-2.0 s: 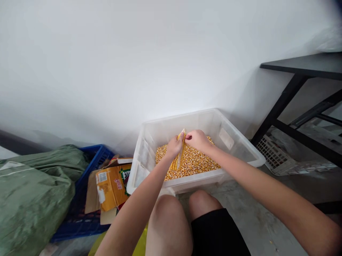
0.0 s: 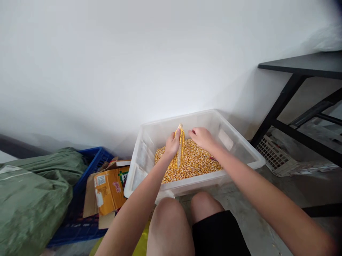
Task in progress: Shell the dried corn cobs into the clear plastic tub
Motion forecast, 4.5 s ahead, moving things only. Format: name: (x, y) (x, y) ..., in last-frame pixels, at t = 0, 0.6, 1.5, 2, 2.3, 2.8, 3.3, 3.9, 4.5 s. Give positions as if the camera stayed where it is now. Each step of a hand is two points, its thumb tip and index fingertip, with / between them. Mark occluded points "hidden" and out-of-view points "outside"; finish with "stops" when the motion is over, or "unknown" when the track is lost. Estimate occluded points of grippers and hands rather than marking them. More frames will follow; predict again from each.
dried yellow corn cob: (180, 148) (182, 149) (183, 150) (183, 151) (184, 150) (185, 153) (180, 153) (180, 152) (182, 150)
left hand: (179, 129)/(182, 137) (186, 133)/(189, 137) (186, 133)/(189, 138) (187, 134)/(190, 136) (186, 132)/(190, 137) (187, 135)/(191, 137) (185, 134)/(186, 141) (184, 133)/(184, 142) (182, 130)/(186, 137)
right hand: (189, 131)/(192, 137) (188, 134)/(186, 136) (191, 135)/(184, 133) (190, 137)/(183, 136) (189, 135)/(185, 135) (190, 139)/(186, 138) (187, 139)/(188, 139) (186, 138)/(187, 139) (187, 136)/(188, 134)

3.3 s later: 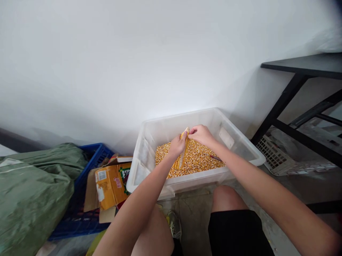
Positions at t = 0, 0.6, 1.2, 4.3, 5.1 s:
left hand: (187, 131)/(187, 138) (186, 130)/(186, 139) (184, 127)/(187, 134) (172, 126)/(177, 129) (172, 127)/(178, 132)
right hand: (189, 136)/(190, 136) (188, 135)/(189, 136) (189, 133)/(190, 131) (174, 122)/(174, 133) (174, 124)/(176, 135)

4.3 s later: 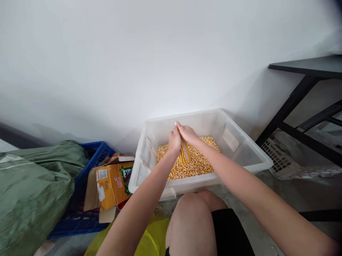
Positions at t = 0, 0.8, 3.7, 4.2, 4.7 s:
left hand: (175, 126)/(181, 129) (176, 127)/(182, 132) (180, 125)/(182, 132) (185, 127)/(183, 130) (188, 129)/(186, 132)

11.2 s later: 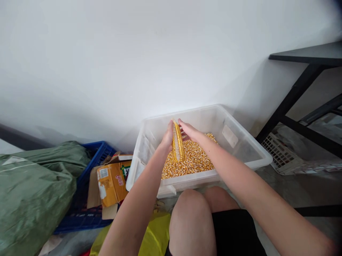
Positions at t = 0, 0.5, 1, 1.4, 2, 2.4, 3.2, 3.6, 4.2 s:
dried yellow corn cob: (177, 142) (180, 147) (179, 149) (180, 148) (181, 148) (182, 146) (185, 144) (185, 146) (180, 147)

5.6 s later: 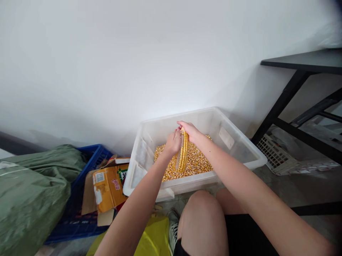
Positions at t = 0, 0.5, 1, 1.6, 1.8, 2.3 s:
dried yellow corn cob: (182, 149) (185, 148) (187, 147) (186, 139) (185, 141) (185, 142)
left hand: (179, 129)/(184, 136) (184, 130)/(187, 131) (189, 132)/(189, 129) (189, 132)/(188, 139) stops
right hand: (177, 122)/(181, 126) (179, 121)/(182, 124) (181, 121)/(184, 123) (189, 114)/(191, 118) (183, 119)/(189, 121) (185, 122)/(189, 121)

